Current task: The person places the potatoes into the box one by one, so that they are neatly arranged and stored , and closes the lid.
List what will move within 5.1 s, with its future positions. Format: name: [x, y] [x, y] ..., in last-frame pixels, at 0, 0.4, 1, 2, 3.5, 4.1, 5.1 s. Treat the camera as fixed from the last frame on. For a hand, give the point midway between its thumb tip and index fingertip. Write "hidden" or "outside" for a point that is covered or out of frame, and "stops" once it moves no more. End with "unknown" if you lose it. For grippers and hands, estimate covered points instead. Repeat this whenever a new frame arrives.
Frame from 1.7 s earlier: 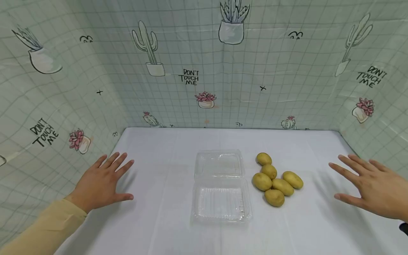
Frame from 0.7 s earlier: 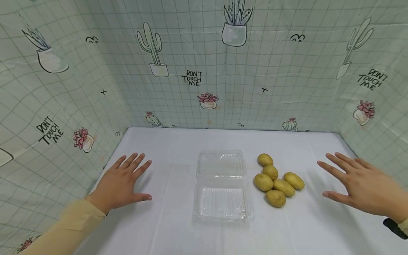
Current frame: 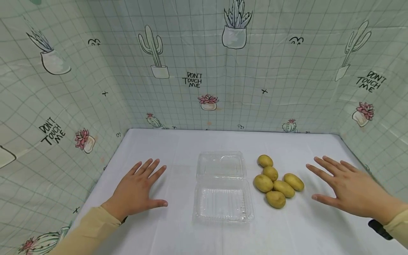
oval yellow potato: [294, 182] [294, 182] [294, 182] [294, 182] [294, 183] [294, 183] [295, 169]
right hand: [309, 181] [303, 183] [294, 185] [293, 182] [291, 182] [292, 182] [292, 169]

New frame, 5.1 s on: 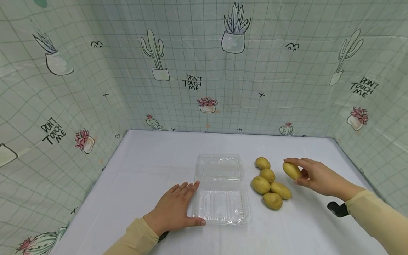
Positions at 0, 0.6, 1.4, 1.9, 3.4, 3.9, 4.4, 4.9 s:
oval yellow potato: [292, 171] [279, 168] [246, 173] [227, 179] [214, 198] [215, 199] [210, 198] [206, 198]
right hand: [289, 171] [275, 168] [245, 174] [227, 180] [213, 198] [216, 198] [213, 195] [208, 194]

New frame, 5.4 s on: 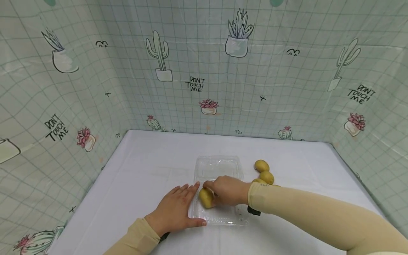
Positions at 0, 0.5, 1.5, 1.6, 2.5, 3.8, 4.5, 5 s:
right hand: [209, 196] [209, 195] [267, 175] [271, 176] [280, 190] [279, 191] stops

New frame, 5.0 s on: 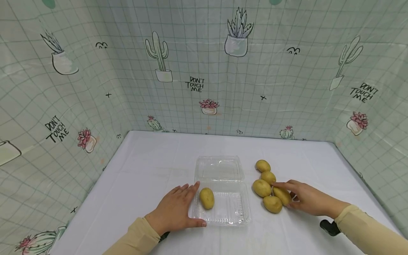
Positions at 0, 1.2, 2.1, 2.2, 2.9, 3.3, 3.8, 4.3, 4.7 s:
long yellow potato: [282, 196] [282, 196] [282, 196] [283, 197] [285, 186] [271, 182] [247, 185] [234, 191] [228, 196]
right hand: [279, 193] [278, 193] [278, 193] [278, 193] [282, 184] [269, 180] [245, 185] [232, 190] [227, 196]

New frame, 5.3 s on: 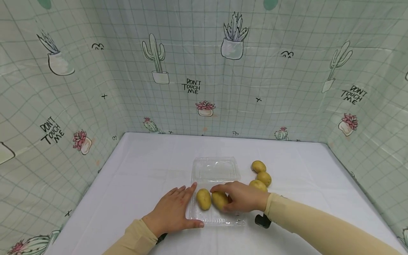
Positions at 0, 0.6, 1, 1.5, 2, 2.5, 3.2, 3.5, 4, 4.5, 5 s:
right hand: [218, 198] [218, 199] [218, 198] [217, 198] [217, 198] [217, 198] [217, 198] [220, 196] [243, 177] [265, 188] [270, 198]

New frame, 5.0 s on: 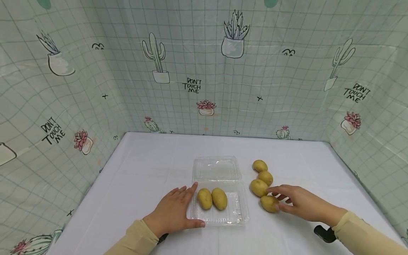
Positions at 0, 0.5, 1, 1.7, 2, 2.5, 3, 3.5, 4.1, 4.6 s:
right hand: [271, 198] [271, 200] [269, 202] [266, 205] [265, 206] [265, 206] [265, 206] [265, 206] [265, 205] [264, 197]

